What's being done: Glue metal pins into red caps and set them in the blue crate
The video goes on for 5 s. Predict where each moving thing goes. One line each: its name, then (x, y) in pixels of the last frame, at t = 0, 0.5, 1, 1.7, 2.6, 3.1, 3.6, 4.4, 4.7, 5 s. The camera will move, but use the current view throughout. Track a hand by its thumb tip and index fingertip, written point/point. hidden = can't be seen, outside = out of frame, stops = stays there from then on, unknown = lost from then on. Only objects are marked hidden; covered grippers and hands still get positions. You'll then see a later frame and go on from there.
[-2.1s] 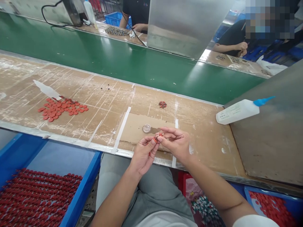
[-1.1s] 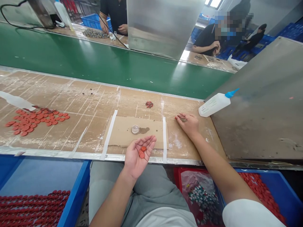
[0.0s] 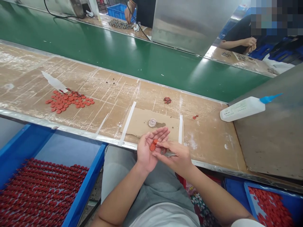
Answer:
round red cap: hidden hidden (158, 143) (159, 133) (139, 124) stops
small red metal pin: hidden hidden hidden hidden (171, 103) (173, 104) (168, 107) (158, 114) (155, 116) (154, 117)
handful of red caps: (153, 146) (153, 146) (153, 149) hidden (135, 139) (134, 138) (134, 138) hidden hidden hidden
left hand: (151, 133)/(162, 129) (149, 132)/(162, 126) (156, 135)/(166, 131) (157, 135)/(158, 129) (138, 126)/(138, 122) (136, 126)/(136, 121) (137, 126)/(136, 121) (140, 128)/(139, 122) stops
right hand: (157, 155)/(157, 145) (160, 147)/(158, 138) (162, 145)/(157, 142) (168, 131)/(168, 125) (171, 103)/(173, 103) (173, 103)/(173, 107) (176, 107)/(176, 110) (157, 117)/(158, 113) (156, 119)/(156, 117) (156, 120)/(154, 117)

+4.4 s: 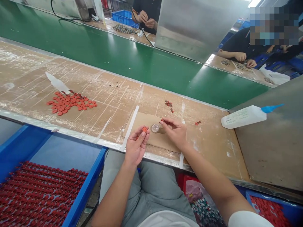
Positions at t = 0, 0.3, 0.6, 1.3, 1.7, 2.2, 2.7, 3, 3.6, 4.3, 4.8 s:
round red cap: (145, 129) (144, 129) (144, 129) (143, 129) (146, 130) (152, 135) (152, 138) stops
small red metal pin: (162, 120) (159, 122) (158, 122) (157, 124) (167, 120) (168, 124) (166, 129) (167, 130) (169, 134) (164, 138) (160, 138)
left hand: (144, 133)/(143, 127) (144, 132)/(143, 127) (143, 132)/(143, 128) (142, 132)/(142, 127) (145, 133)/(144, 128) (151, 139)/(150, 134) (151, 140)/(150, 134) (151, 140)/(151, 135) stops
right hand: (162, 123)/(162, 119) (160, 125)/(160, 122) (160, 125)/(158, 123) (159, 127)/(157, 124) (168, 121)/(169, 118) (170, 126)/(169, 125) (168, 131)/(165, 129) (168, 133)/(167, 130) (171, 135)/(167, 133) (163, 144)/(166, 136) (159, 144)/(163, 137)

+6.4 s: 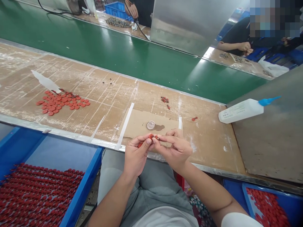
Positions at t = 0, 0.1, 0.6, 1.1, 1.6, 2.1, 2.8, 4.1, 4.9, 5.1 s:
round red cap: (151, 137) (152, 137) (155, 138) (157, 139) (155, 138) (154, 139) (157, 143) (199, 124) stops
small red metal pin: (156, 137) (156, 136) (160, 138) (162, 138) (161, 135) (159, 136) (161, 140) (202, 121) stops
handful of red caps: (140, 145) (141, 144) (143, 146) (144, 148) (143, 147) (142, 146) (145, 147) (147, 150) stops
left hand: (150, 140)/(150, 136) (150, 140)/(150, 138) (154, 142)/(153, 139) (157, 145)/(154, 141) (155, 143)/(152, 140) (150, 139)/(150, 138) (155, 145)/(151, 143) (147, 136)/(155, 136) (145, 135)/(160, 130) (144, 134)/(158, 130)
right hand: (155, 140)/(158, 136) (156, 140)/(158, 135) (158, 141)/(160, 138) (160, 142)/(164, 137) (158, 140)/(162, 133) (157, 139)/(162, 131) (156, 143)/(158, 131) (200, 123)/(203, 120) (156, 155)/(153, 145) (155, 152)/(151, 145)

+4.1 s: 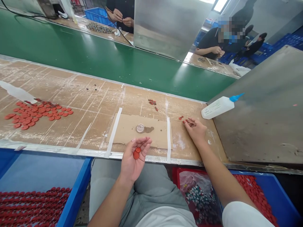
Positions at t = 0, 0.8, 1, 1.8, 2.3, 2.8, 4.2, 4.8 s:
round red cap: hidden (142, 151) (141, 150) (147, 143) (135, 136) (129, 134) stops
small red metal pin: (156, 109) (156, 109) (156, 109) (156, 109) (155, 108) (154, 108) (149, 118) (141, 123)
handful of red caps: (137, 153) (139, 156) (138, 155) (140, 158) (130, 153) (125, 150) stops
left hand: (136, 139)/(143, 138) (133, 138)/(148, 132) (133, 138)/(146, 133) (145, 143)/(149, 138) (133, 138)/(134, 133) (126, 136)/(127, 131) stops
right hand: (185, 121)/(188, 119) (147, 157)/(142, 147) (145, 154)/(141, 147) (153, 148)/(148, 134) (155, 109)/(156, 108) (154, 110)/(155, 109) (151, 120)/(150, 117) (143, 125)/(142, 123)

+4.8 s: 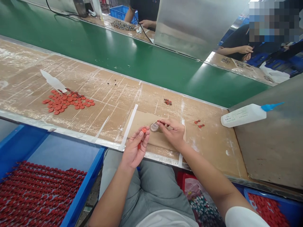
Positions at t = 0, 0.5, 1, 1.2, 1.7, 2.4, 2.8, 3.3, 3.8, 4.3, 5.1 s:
round red cap: (144, 131) (144, 131) (146, 131) (149, 130) (150, 134) (148, 134) (149, 136) (150, 135) (153, 135) stops
small red metal pin: (159, 122) (158, 124) (161, 121) (164, 122) (156, 132) (153, 132) (153, 134) (154, 133) (158, 133) stops
left hand: (142, 133)/(143, 128) (142, 133)/(143, 127) (144, 133)/(144, 128) (147, 134)/(147, 129) (148, 136)/(149, 131) (148, 136)/(148, 131) (149, 138)/(148, 133) (149, 137)/(148, 134) (152, 139)/(150, 136) stops
right hand: (160, 125)/(159, 122) (158, 126)/(156, 124) (161, 123)/(161, 120) (164, 125)/(164, 121) (157, 135)/(158, 130) (154, 137)/(155, 131) (154, 138)/(155, 134) (155, 137)/(156, 133) (156, 136)/(158, 133) (155, 139)/(158, 135) (157, 137)/(160, 133)

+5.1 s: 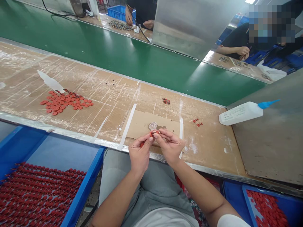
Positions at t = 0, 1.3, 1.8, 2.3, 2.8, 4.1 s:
round red cap: (152, 134) hidden (200, 129) (200, 129) (200, 129) hidden
small red metal pin: (156, 132) hidden (203, 128) (203, 128) (203, 128) hidden
handful of red caps: (142, 144) (143, 148) (144, 149) (149, 153) (151, 153) (101, 150)
round red cap: hidden (145, 144) (146, 145) (153, 147) (160, 141) (91, 104)
left hand: (152, 138)/(150, 135) (138, 134)/(151, 130) (139, 133)/(153, 129) (144, 135)/(159, 130) (156, 141)/(162, 137) (95, 137)/(98, 137)

